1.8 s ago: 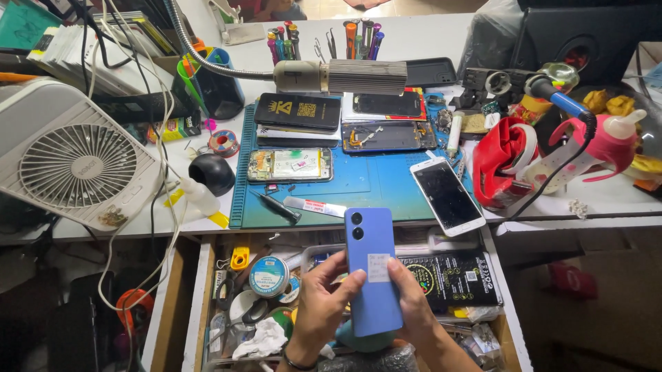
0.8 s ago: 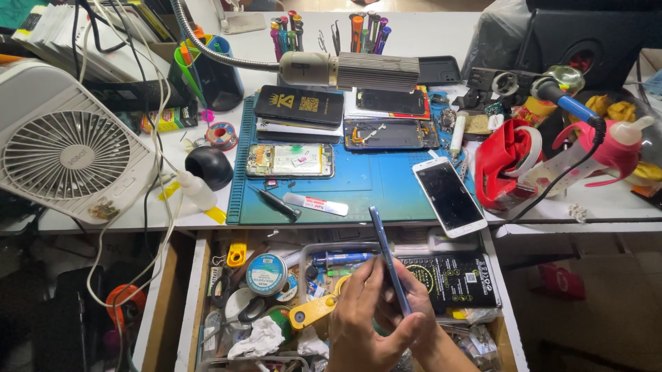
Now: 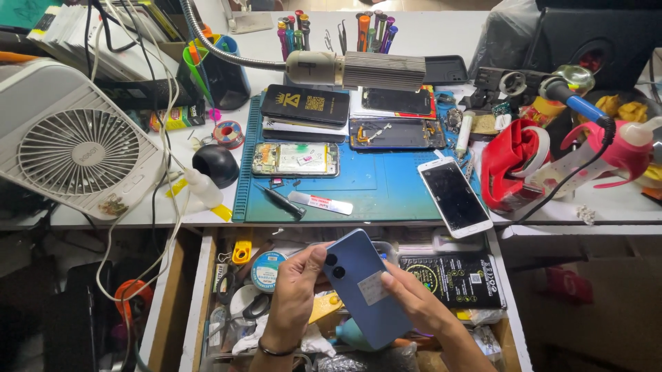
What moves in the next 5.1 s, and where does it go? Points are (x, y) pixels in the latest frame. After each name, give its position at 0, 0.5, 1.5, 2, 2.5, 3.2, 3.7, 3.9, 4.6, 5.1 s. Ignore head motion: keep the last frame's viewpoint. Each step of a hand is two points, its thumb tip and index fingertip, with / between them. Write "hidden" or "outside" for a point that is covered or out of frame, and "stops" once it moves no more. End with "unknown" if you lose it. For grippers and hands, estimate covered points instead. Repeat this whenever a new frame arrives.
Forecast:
blue smartphone with white sticker: (366, 288) (368, 297) (361, 278) (369, 280) (374, 273) (401, 277) (415, 284) (417, 294) (456, 295) (466, 292)
left hand: (321, 247)/(343, 243) (338, 252)/(351, 247) (304, 243)/(324, 243) (350, 290)/(349, 269) (377, 282)/(377, 254) (407, 280)/(412, 260) (404, 272)/(414, 264) (415, 274)/(425, 270) (452, 312)/(445, 290) (439, 317)/(434, 295)
right hand: (383, 274)/(358, 277) (381, 282)/(363, 292) (393, 279)/(378, 272) (400, 286)/(391, 272) (392, 278)/(386, 276) (387, 282)/(388, 284) (424, 290)/(411, 267) (439, 297)/(420, 283) (499, 272)/(482, 271) (518, 273)/(496, 269)

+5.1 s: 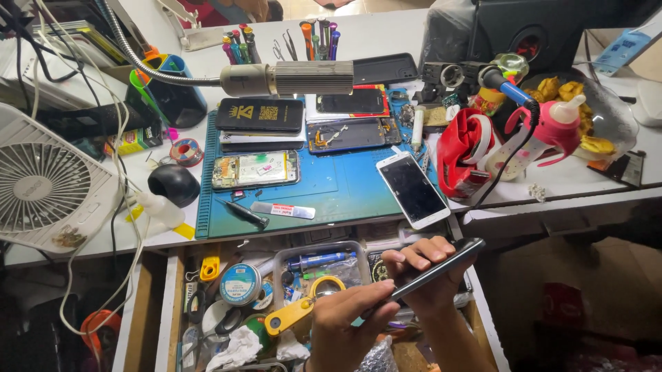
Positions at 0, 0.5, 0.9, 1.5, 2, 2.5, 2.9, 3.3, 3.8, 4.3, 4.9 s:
blue smartphone with white sticker: (422, 279) (426, 274) (406, 269) (412, 264) (410, 260) (357, 239) (345, 251) (340, 235) (399, 273) (413, 284) (409, 267)
left hand: (395, 306)/(391, 286) (384, 310)/(384, 286) (403, 288)/(397, 263) (415, 267)/(410, 256) (431, 263)/(422, 238) (335, 205)/(344, 201) (332, 252)/(338, 236) (319, 256)/(301, 224) (386, 283)/(386, 266) (398, 293)/(394, 280) (396, 272)/(393, 266)
right hand: (471, 255)/(450, 254) (476, 246)/(456, 247) (449, 247)/(428, 251) (441, 250)/(417, 260) (433, 243)/(414, 256) (369, 258)/(352, 252) (369, 253)/(351, 272) (404, 255)/(400, 243) (424, 267)/(414, 261) (415, 283)/(418, 280) (392, 268)/(395, 261)

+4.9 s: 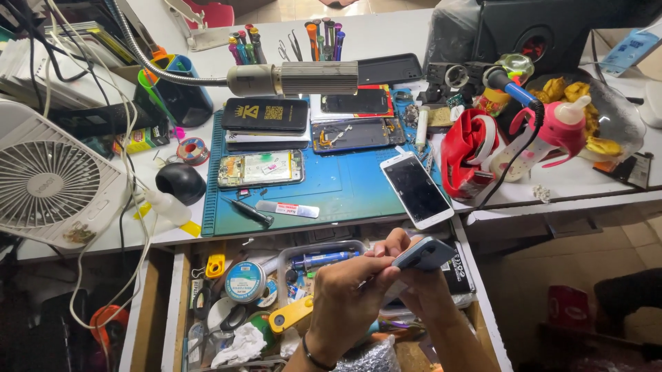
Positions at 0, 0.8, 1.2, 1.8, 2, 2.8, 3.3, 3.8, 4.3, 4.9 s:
blue smartphone with white sticker: (412, 266) (405, 256) (415, 260) (420, 254) (421, 256) (431, 260) (428, 260) (437, 269) (418, 267) (406, 250)
left hand: (398, 270)/(395, 264) (394, 241)/(406, 229) (397, 261)/(406, 244) (404, 262)/(406, 235) (407, 261)/(414, 244) (398, 284)/(417, 258) (405, 289)/(400, 258) (428, 307)/(419, 291) (425, 305)/(417, 296) (419, 292)/(399, 256)
right hand: (395, 266)/(398, 260) (392, 249)/(389, 234) (424, 241)/(415, 233) (430, 242)/(410, 243) (434, 246)/(413, 243) (456, 243)/(429, 261) (454, 243)/(431, 261) (433, 238)/(415, 234) (408, 235)/(391, 217) (423, 236)/(389, 209)

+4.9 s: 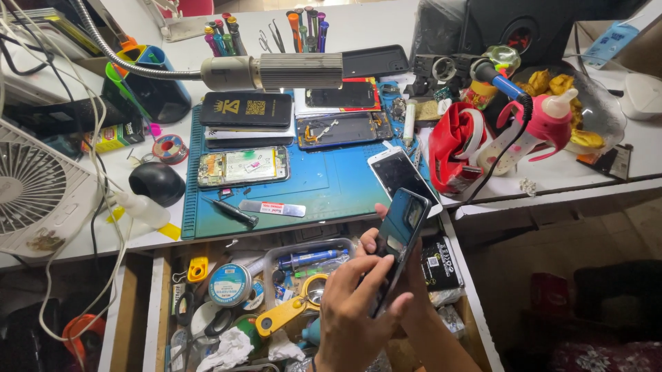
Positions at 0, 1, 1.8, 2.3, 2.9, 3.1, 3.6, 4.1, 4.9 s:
blue smartphone with white sticker: (395, 250) (379, 257) (379, 252) (378, 251) (388, 244) (384, 244) (383, 251) (382, 252) (381, 287)
left hand: (409, 293)/(388, 257) (382, 244)/(386, 230) (376, 256)/(380, 249) (372, 250)/(373, 260) (336, 220)/(333, 213) (326, 201)/(319, 215) (314, 194)/(320, 207) (318, 189)/(311, 206) (363, 239)/(369, 236)
right hand: (412, 235)/(377, 207) (383, 243)/(370, 217) (385, 236)/(375, 209) (385, 239)/(376, 212) (402, 224)/(370, 241) (401, 224)/(361, 236) (397, 237)/(364, 253) (400, 246)/(353, 240) (400, 284)/(343, 285)

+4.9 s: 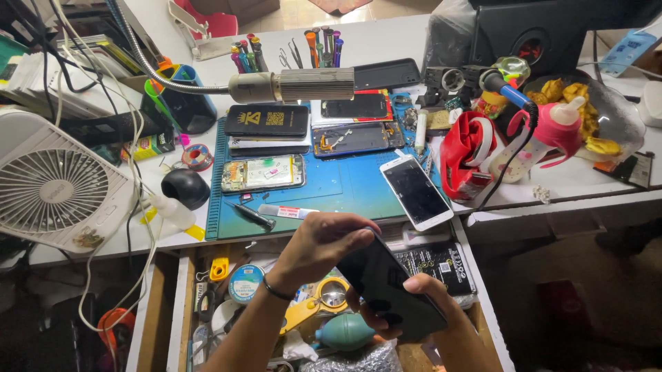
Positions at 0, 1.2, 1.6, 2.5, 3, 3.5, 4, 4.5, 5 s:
blue smartphone with white sticker: (389, 285) (349, 272) (353, 276) (359, 266) (371, 270) stops
left hand: (372, 238)/(378, 236) (334, 256)/(340, 248) (344, 266)/(347, 263) (337, 257)/(338, 251) (370, 260)/(373, 248) (379, 255)/(385, 245) (375, 251)/(380, 247) (379, 253)/(385, 244) (379, 245)/(385, 242)
right hand: (408, 283)/(353, 284) (368, 270)/(367, 264) (366, 282)/(363, 268) (389, 264)/(387, 259) (385, 267)/(380, 261) (385, 263)/(384, 267) (380, 265)/(376, 269) (381, 264)/(374, 262) (386, 267)/(376, 264)

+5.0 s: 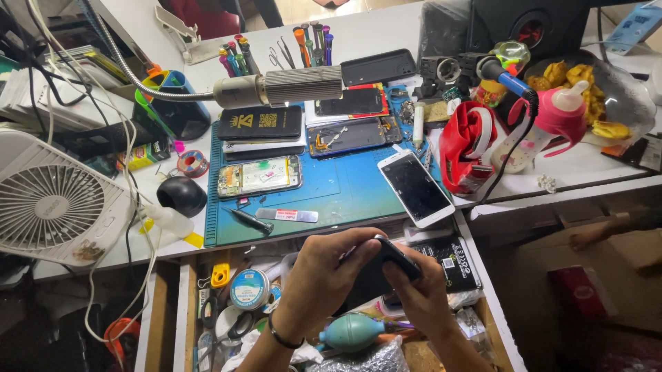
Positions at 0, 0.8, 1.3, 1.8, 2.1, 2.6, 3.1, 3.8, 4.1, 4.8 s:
blue smartphone with white sticker: (370, 275) (418, 259) (425, 258) (421, 251) (426, 255) (427, 252) (414, 258) (395, 306) (373, 311) (347, 243)
left hand: (377, 245)/(384, 241) (363, 272)/(367, 253) (364, 265)/(365, 248) (370, 254)/(375, 239) (373, 259)/(375, 246) (390, 249)/(396, 237) (362, 255)/(359, 232) (367, 274)/(350, 222) (345, 272)/(347, 226) (311, 257)/(320, 218)
right hand: (386, 267)/(376, 263) (439, 270)/(404, 248) (424, 258)/(413, 242) (421, 250)/(407, 236) (420, 255)/(416, 236) (412, 257)/(417, 237) (400, 259)/(417, 238) (375, 293)/(378, 278) (357, 286)/(355, 277) (360, 265)/(343, 262)

